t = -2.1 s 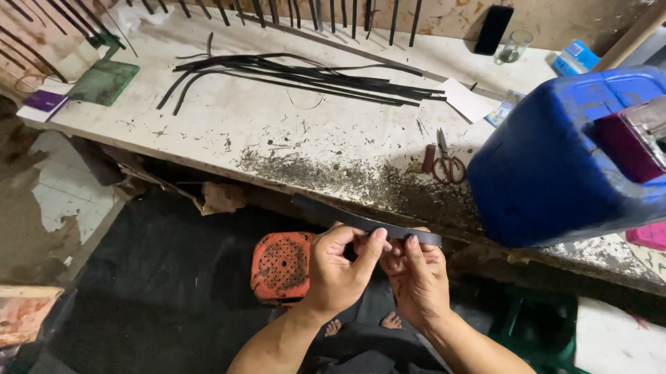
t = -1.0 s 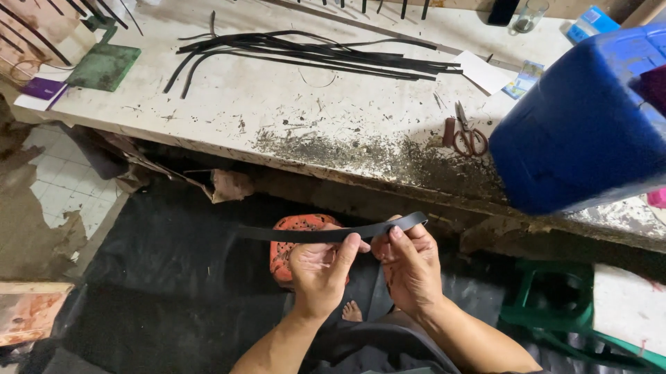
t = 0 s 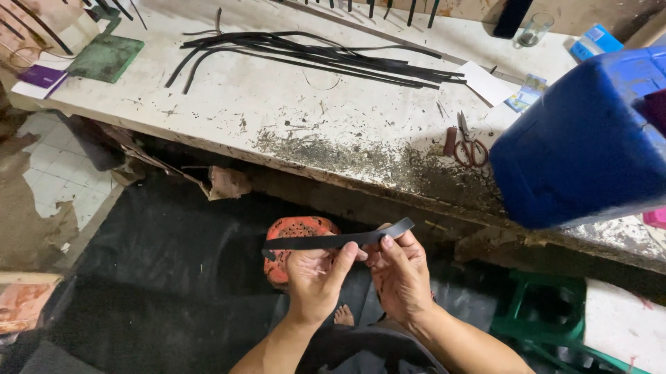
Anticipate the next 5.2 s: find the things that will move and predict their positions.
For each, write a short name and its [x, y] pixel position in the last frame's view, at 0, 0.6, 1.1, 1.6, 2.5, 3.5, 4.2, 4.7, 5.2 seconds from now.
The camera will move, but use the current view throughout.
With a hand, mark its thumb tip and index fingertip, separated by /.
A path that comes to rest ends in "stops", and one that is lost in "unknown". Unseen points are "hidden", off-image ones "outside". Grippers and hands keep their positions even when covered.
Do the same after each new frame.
black leather strip: [335, 241] [321, 246] [307, 244] [294, 255] [286, 252] [294, 224] [233, 238] [210, 215] [184, 192]
left hand: [356, 246]/[363, 253] [322, 253]/[331, 256] [290, 257]/[300, 261] [287, 263]/[298, 265] [268, 267]/[277, 269] [239, 269]/[246, 270] [226, 260]/[231, 277] [203, 234]/[206, 251] [168, 217]/[175, 237]
right hand: [385, 239]/[379, 233] [379, 231]/[383, 241] [368, 233]/[370, 239] [343, 240]/[337, 235] [333, 235]/[330, 234] [357, 200]/[364, 204] [281, 220]/[289, 207] [254, 195]/[258, 183] [223, 170]/[225, 156]

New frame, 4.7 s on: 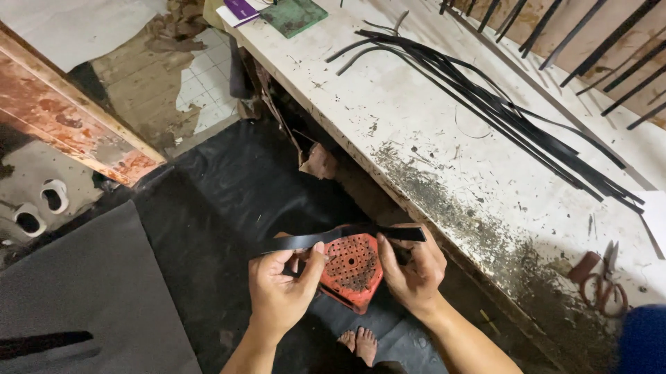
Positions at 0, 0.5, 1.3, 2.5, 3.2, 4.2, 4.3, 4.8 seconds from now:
black leather strip: [335, 233] [321, 192] [302, 148] [258, 188] [275, 215] [344, 34] outside outside
left hand: [320, 246]/[313, 262] [295, 206]/[290, 227] [275, 153]/[267, 169] [221, 190]/[223, 203] [238, 218]/[240, 227] [290, 78]/[291, 84] [293, 32]/[300, 44] outside
right hand: [382, 236]/[397, 232] [364, 191]/[378, 185] [345, 162]/[351, 164] [294, 202]/[297, 205] [311, 227]/[314, 233] [380, 27]/[389, 24] outside unknown

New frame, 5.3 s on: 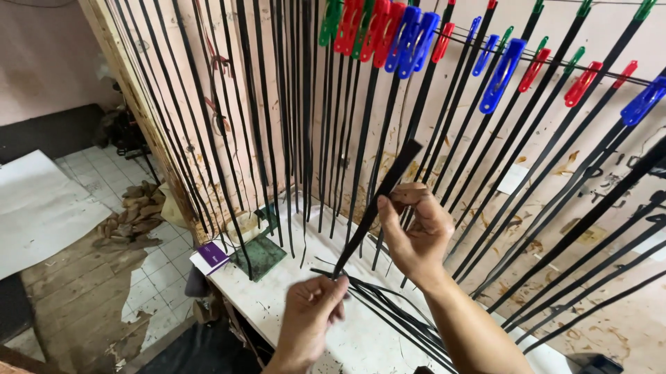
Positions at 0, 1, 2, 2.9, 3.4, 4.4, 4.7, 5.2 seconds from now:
black leather strip: [373, 211] [317, 165] [323, 146] [325, 141] [327, 135] [322, 128] [316, 116] [317, 118]
left hand: [344, 287]/[346, 302] [341, 88]/[341, 87] [344, 58]/[345, 51] [345, 47]/[344, 40] [346, 42]/[346, 35] [338, 45]/[341, 36] [331, 70]/[334, 67] [331, 99]/[331, 88]
right hand: [383, 202]/[388, 209] [358, 25]/[361, 24] outside outside outside outside outside outside

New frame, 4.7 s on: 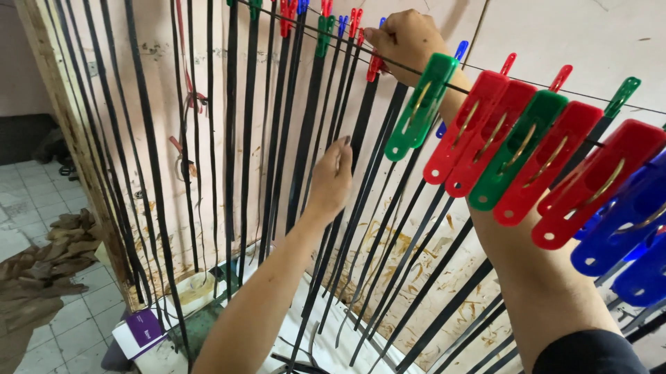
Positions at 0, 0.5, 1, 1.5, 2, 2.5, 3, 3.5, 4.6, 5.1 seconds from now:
black leather strip: [334, 223] [331, 217] [328, 217] [276, 282] [276, 282] [276, 282] [276, 282] [276, 282] [276, 282] hidden
left hand: [351, 145]/[349, 137] [339, 175]/[339, 159] [348, 205]/[343, 178] outside outside outside outside outside outside outside
right hand: [364, 28]/[386, 55] [357, 23]/[372, 53] [358, 138]/[367, 112] outside unknown

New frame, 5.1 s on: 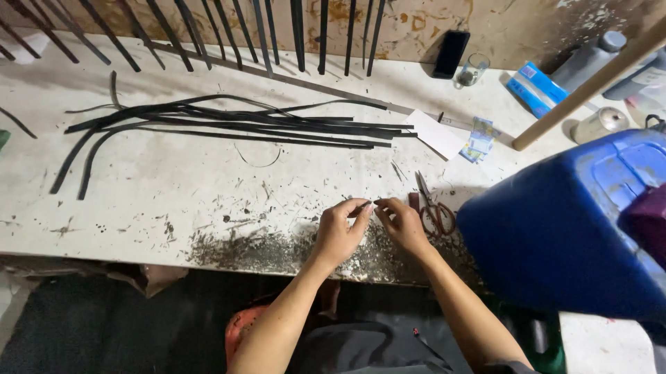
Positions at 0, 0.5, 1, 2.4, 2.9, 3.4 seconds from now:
black leather strip: [221, 136] [221, 136] [217, 138] [520, 146] [551, 167] [542, 165]
left hand: [374, 205]/[375, 204] [369, 146]/[369, 147] [372, 143]/[373, 145] outside outside outside
right hand: [375, 210]/[376, 206] [350, 161]/[347, 154] [349, 177]/[352, 172] outside outside outside

